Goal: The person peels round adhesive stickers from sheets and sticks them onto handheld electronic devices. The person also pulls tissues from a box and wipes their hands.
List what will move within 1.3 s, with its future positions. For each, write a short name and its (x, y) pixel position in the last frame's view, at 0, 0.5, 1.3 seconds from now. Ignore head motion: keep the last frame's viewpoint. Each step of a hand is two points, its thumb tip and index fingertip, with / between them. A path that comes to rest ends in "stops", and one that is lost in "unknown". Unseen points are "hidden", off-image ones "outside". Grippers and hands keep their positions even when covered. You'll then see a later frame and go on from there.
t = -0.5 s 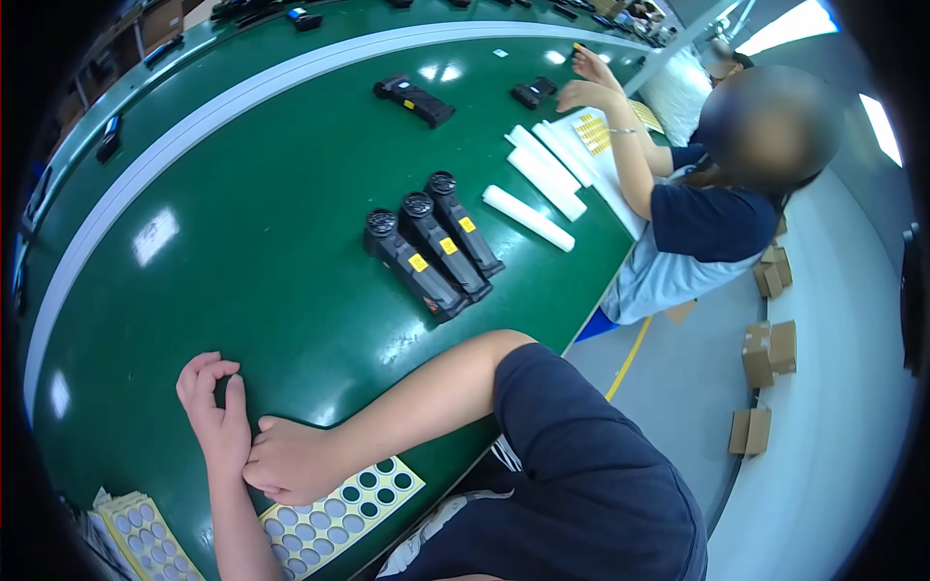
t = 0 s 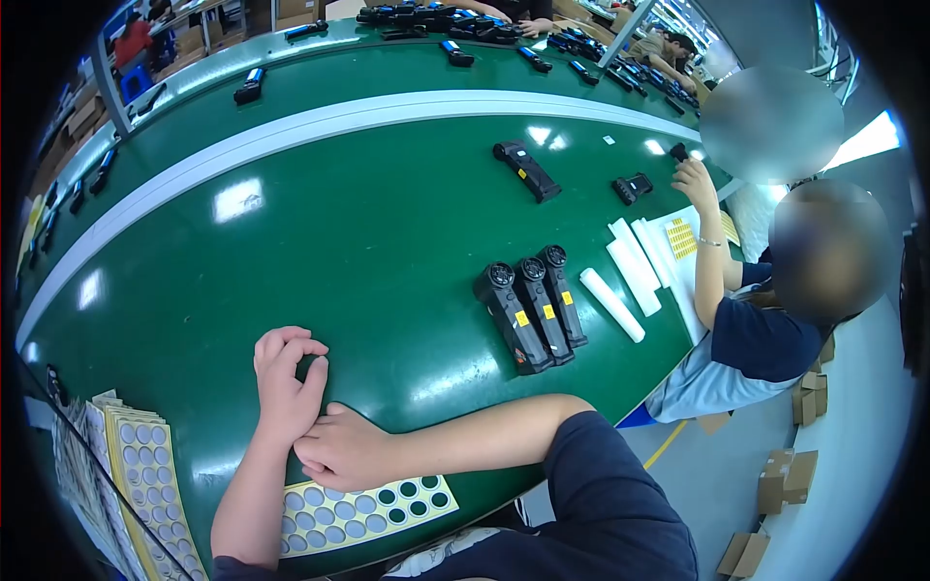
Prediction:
left hand: (317, 366)/(317, 355) (319, 361)/(317, 353) (395, 548)/(419, 557)
right hand: (315, 468)/(319, 462) (313, 469)/(324, 466) (483, 555)/outside

